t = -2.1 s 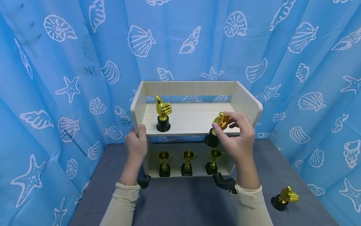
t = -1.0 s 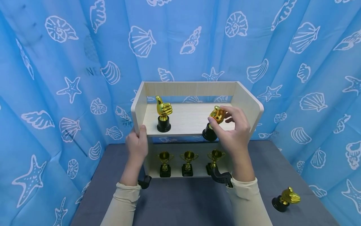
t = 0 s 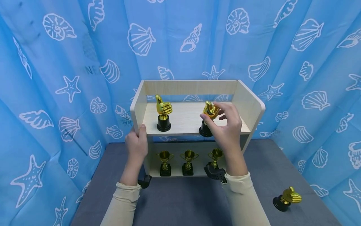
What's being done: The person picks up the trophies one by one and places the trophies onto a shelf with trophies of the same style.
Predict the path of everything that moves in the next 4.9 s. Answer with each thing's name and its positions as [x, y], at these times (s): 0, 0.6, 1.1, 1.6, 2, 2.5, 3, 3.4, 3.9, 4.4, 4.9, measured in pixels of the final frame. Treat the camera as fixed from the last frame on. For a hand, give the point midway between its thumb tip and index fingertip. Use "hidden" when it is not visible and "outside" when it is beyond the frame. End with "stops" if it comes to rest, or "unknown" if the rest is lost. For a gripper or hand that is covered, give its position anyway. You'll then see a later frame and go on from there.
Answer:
gold thumbs-up trophy with black base: [209, 119] [203, 117] [201, 116] [199, 115] [197, 114] stops
right hand: [211, 110] [206, 109] [203, 108] [200, 107] [199, 106] [197, 104] [198, 104] [197, 104] [197, 105] stops

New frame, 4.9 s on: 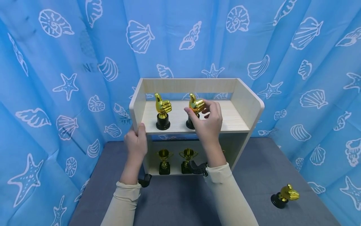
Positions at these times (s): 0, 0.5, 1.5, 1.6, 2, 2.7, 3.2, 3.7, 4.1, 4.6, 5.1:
right hand: [198, 105] [197, 106] [197, 109] [197, 109] [197, 110] [201, 114] [206, 120] [207, 125] [206, 131] [209, 135] [214, 137]

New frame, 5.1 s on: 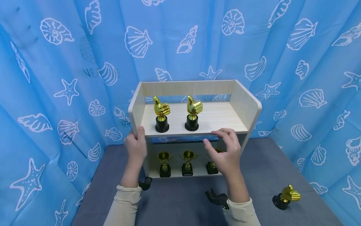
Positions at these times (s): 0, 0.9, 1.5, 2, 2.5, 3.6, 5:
right hand: [212, 138] [220, 140] [226, 141] [231, 143] [232, 144] [235, 145] [239, 148]

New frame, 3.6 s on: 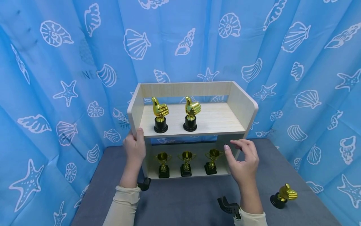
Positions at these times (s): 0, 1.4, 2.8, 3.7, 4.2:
right hand: [232, 145] [237, 148] [240, 151] [244, 152] [247, 153]

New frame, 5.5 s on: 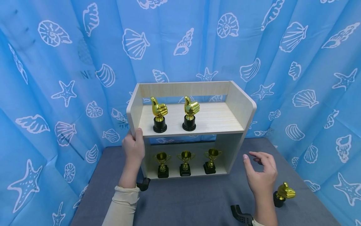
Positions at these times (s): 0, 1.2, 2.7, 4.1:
right hand: [252, 155] [257, 158] [268, 162] [274, 165]

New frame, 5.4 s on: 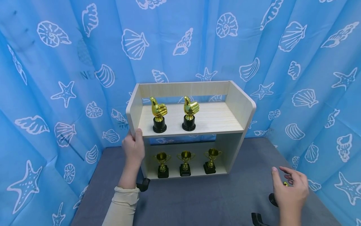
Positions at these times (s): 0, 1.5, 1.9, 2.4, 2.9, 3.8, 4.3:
right hand: [282, 169] [282, 172] [284, 172] [285, 174] [286, 176] stops

